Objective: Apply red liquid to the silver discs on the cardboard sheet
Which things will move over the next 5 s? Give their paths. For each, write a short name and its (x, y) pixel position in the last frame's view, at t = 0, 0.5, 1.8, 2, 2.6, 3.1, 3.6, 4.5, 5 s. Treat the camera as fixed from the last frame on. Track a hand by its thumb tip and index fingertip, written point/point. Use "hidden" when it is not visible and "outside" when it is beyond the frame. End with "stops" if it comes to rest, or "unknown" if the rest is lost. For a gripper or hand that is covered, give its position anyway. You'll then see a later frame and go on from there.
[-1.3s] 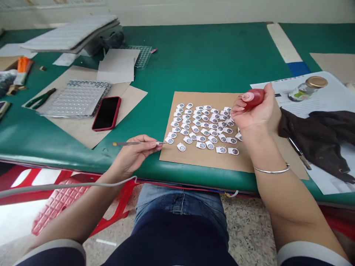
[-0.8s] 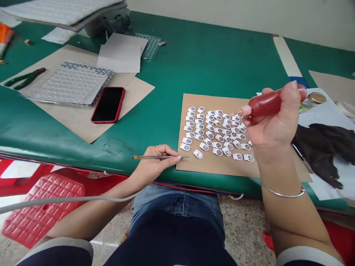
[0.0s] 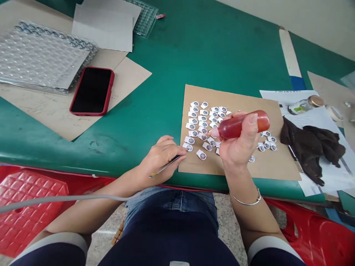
red squeeze bottle: (242, 126) (234, 127) (208, 134) (208, 134) (209, 133) (209, 133) (210, 132) (213, 133) (212, 135)
metal tweezers with yellow end: (168, 165) (169, 169) (171, 187) (171, 188) (171, 187) (171, 187) (170, 188) (170, 187) (169, 185)
left hand: (184, 158)/(187, 157) (183, 159)/(188, 160) (184, 164)/(184, 169) (185, 163)/(182, 167) (184, 163)/(181, 167) (184, 162)/(183, 165) stops
right hand: (252, 116)/(234, 119) (237, 117)/(227, 121) (195, 134)/(199, 132) (195, 133)/(199, 131) (196, 132)/(200, 131) (197, 130)/(200, 130) (198, 130)/(202, 128) (198, 131)/(205, 130) (195, 134)/(204, 132)

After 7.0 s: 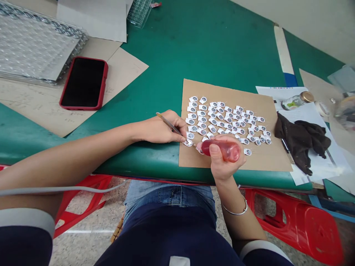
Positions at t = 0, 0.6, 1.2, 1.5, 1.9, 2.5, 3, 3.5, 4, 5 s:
red squeeze bottle: (221, 150) (220, 149) (220, 150) (219, 150) (219, 151) (217, 151) (216, 151) (281, 100) (240, 109) (212, 119)
metal tweezers with yellow end: (172, 127) (172, 126) (172, 126) (172, 126) (172, 125) (173, 126) (173, 125) (167, 122) (172, 137) (175, 171)
left hand: (184, 141)/(186, 141) (185, 141)/(186, 141) (184, 140)/(186, 141) (184, 141)/(186, 141) (184, 141)/(186, 141) (185, 141)/(185, 141) (185, 141)/(185, 141) (187, 132)/(187, 132) (185, 137)/(186, 140) (189, 150)/(182, 153)
right hand: (209, 146)/(218, 140) (208, 145)/(218, 139) (208, 146)/(217, 141) (208, 147)/(217, 141) (208, 147)/(216, 141) (206, 148)/(215, 141) (205, 149)/(213, 142) (303, 94)/(272, 95) (243, 100)/(230, 104) (200, 118)/(202, 116)

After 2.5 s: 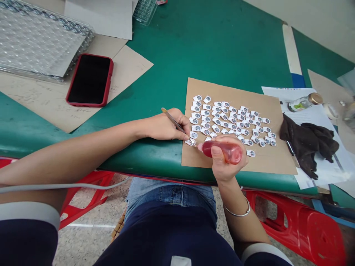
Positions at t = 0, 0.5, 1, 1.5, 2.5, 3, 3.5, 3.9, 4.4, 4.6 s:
red squeeze bottle: (222, 151) (221, 151) (290, 101) (246, 109) (217, 119) (215, 119) (216, 117) (218, 116) (219, 118) (219, 119)
metal tweezers with yellow end: (176, 124) (177, 123) (171, 121) (175, 136) (177, 170) (177, 170) (177, 169) (176, 166) stops
left hand: (188, 140)/(189, 140) (188, 140)/(189, 140) (191, 131)/(191, 131) (189, 136)/(190, 139) (193, 150)/(185, 152) (193, 149)/(185, 151) (194, 147)/(187, 150) stops
right hand: (210, 148)/(220, 141) (209, 149)/(218, 142) (316, 94)/(281, 95) (250, 99)/(236, 104) (205, 117)/(207, 115) (204, 118)/(207, 114) (205, 116)/(208, 113) (206, 115)/(210, 112) (206, 117)/(211, 114) (205, 119)/(211, 115)

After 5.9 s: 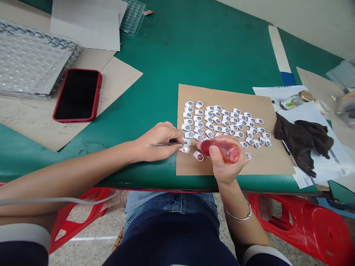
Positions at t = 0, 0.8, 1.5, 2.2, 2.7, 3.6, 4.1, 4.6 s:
red squeeze bottle: (220, 151) (218, 151) (217, 151) (217, 152) (215, 152) (273, 105) (242, 113) (227, 116)
metal tweezers with yellow end: (167, 144) (167, 144) (167, 143) (167, 142) (167, 141) (166, 136) (170, 143) (172, 159)
left hand: (180, 145)/(183, 148) (180, 145)/(183, 147) (181, 144)/(182, 147) (180, 144)/(182, 147) (179, 144)/(183, 147) (184, 136)/(185, 136) (185, 141)/(188, 141) (189, 145)/(183, 150)
right hand: (209, 148)/(217, 141) (205, 148)/(215, 141) (206, 149)/(214, 142) (206, 149)/(214, 142) (203, 149)/(211, 143) (283, 95)/(265, 98) (244, 104)/(234, 107) (222, 110)/(220, 111)

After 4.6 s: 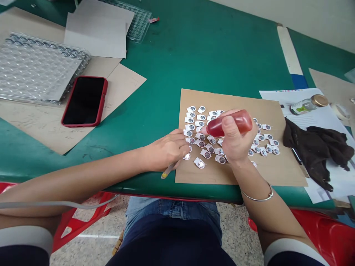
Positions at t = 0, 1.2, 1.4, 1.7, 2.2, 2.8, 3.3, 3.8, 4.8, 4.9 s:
red squeeze bottle: (229, 124) (214, 128) (213, 128) (214, 127) (217, 126) (216, 128) (229, 129) (219, 129) stops
metal tweezers with yellow end: (171, 166) (174, 177) (174, 176) (174, 176) (173, 176) (174, 175) (172, 161) stops
right hand: (223, 118)/(222, 118) (201, 127)/(206, 124) (200, 126)/(207, 124) (201, 125)/(208, 123) (203, 124)/(210, 123) (202, 127)/(210, 125) (215, 125)/(219, 124) (205, 127)/(212, 126) (203, 129)/(211, 128) (203, 130)/(210, 127)

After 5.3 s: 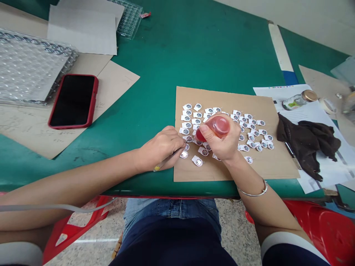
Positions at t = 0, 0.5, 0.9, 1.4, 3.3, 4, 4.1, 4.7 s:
red squeeze bottle: (214, 128) (213, 128) (213, 129) (212, 131) hidden (268, 110) (271, 109) (294, 105)
metal tweezers with yellow end: (169, 157) (169, 154) (167, 146) (166, 137) (159, 133) (152, 119) stops
left hand: (184, 149)/(185, 151) (185, 148)/(185, 151) (181, 144)/(184, 147) (182, 141)/(183, 141) (181, 135)/(180, 134) (173, 120)/(170, 118) stops

